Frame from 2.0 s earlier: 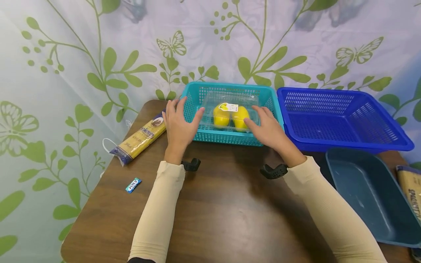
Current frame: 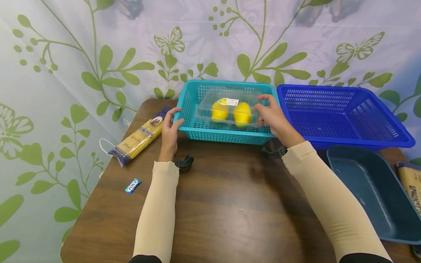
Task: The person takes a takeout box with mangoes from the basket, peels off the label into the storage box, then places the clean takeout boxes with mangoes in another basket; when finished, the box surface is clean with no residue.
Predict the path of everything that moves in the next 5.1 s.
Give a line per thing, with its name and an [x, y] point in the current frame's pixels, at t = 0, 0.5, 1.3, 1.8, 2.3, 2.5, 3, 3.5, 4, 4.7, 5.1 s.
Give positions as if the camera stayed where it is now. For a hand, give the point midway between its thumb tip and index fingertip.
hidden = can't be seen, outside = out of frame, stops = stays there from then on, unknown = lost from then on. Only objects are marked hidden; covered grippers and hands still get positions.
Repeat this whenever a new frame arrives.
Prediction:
clear plastic takeout box with two mangoes: [229, 107] [232, 105] [246, 105] [248, 118] [251, 136] [254, 145] [254, 169] [250, 176] stops
white and yellow sticker label: [228, 102] [232, 99] [247, 97] [248, 110] [251, 129] [255, 139] [252, 163] [248, 170] stops
left hand: [183, 114] [184, 114] [184, 113] [184, 112] [184, 112] [184, 112] [184, 112] [184, 112] [183, 112] [167, 102] [197, 105]
right hand: [259, 101] [265, 99] [286, 99] [288, 113] [295, 135] [298, 143] [293, 165] [287, 172] stops

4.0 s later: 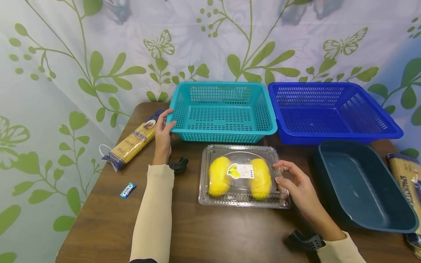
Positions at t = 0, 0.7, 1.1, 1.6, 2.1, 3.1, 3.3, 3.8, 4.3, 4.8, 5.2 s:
left hand: [175, 114] [158, 106] [186, 108] [214, 153] [208, 174] [213, 174] stops
right hand: [279, 171] [279, 171] [279, 171] [279, 170] [280, 171] [279, 171] [279, 172] [278, 171] [280, 167] [286, 162] [260, 174]

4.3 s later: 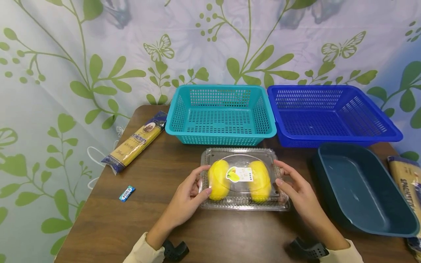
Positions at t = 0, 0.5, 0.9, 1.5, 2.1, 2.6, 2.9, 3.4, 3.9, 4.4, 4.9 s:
right hand: [279, 170] [285, 165] [259, 177] [251, 179] stops

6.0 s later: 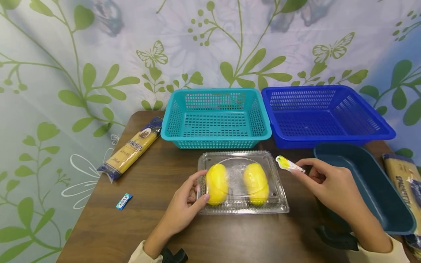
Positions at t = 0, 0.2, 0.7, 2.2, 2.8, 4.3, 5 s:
clear plastic takeout box with two mangoes: [240, 182] [240, 182] [240, 182] [241, 183] [241, 182] [249, 170] [257, 123]
white and yellow sticker label: [289, 164] [302, 167] [336, 170] [339, 186] stops
left hand: [211, 184] [211, 184] [211, 184] [211, 184] [211, 184] [212, 166] [221, 117]
right hand: [299, 172] [312, 174] [348, 178] [359, 170] [362, 142] [363, 134] [363, 135]

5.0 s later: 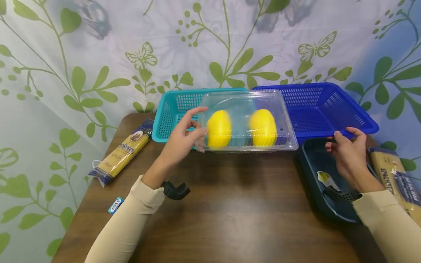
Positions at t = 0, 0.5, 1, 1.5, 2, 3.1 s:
clear plastic takeout box with two mangoes: [245, 122] [260, 106] [286, 98] [301, 98] [308, 100] [309, 115]
left hand: [210, 118] [229, 97] [258, 87] [275, 88] [291, 89] [296, 110]

